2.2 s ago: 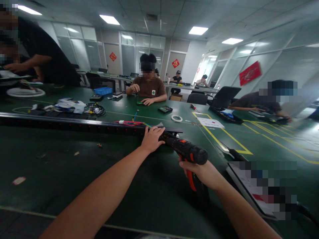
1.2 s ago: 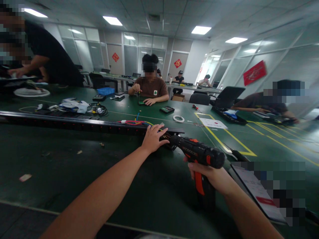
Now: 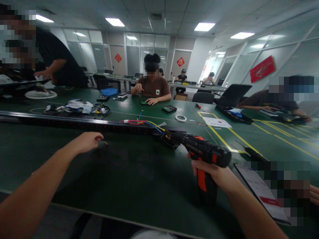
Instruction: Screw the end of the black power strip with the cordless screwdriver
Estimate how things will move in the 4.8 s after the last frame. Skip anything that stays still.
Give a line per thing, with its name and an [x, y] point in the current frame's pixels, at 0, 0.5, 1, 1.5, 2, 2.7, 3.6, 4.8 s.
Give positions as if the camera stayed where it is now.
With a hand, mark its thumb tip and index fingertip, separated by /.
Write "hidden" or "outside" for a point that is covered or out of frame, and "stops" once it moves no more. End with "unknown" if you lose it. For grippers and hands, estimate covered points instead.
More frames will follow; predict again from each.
black and orange cordless screwdriver: [205, 155] [202, 154] [203, 156] [202, 157] [197, 157] [189, 156] stops
left hand: [103, 143]/[104, 140] [111, 128]/[112, 122] [162, 142]/[168, 129] [168, 140]/[170, 128] [167, 141]/[170, 126] [169, 139]/[170, 127] [167, 139]/[170, 127] [164, 128]/[167, 129]
right hand: [192, 162]/[189, 157] [190, 162]/[188, 158] [193, 167]/[189, 158] [195, 166]/[190, 159] [193, 168]/[197, 167] [186, 166]/[189, 165] stops

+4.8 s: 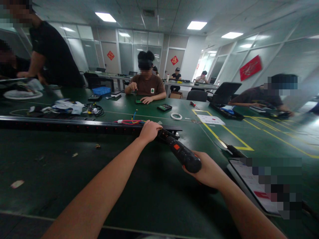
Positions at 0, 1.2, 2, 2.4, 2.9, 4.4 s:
left hand: [160, 128]/[163, 129] [158, 132]/[165, 125] [162, 138]/[166, 128] stops

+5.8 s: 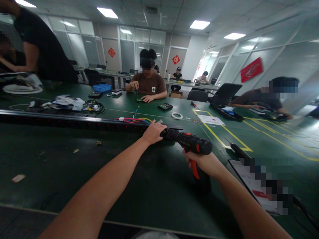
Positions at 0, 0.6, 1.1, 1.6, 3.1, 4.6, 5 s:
left hand: [161, 137]/[167, 129] [161, 136]/[167, 129] [162, 138]/[167, 129] [157, 129]/[163, 128] [160, 135]/[166, 126] [162, 139]/[166, 129] [162, 140]/[165, 129]

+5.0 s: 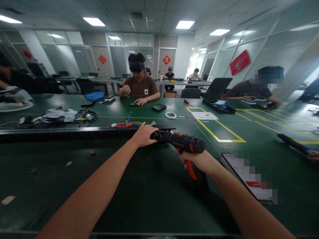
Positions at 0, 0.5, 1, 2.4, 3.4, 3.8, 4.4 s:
left hand: [156, 141]/[159, 130] [150, 132]/[155, 129] [147, 130]/[153, 125] [154, 130]/[154, 132] [158, 141]/[159, 130] stops

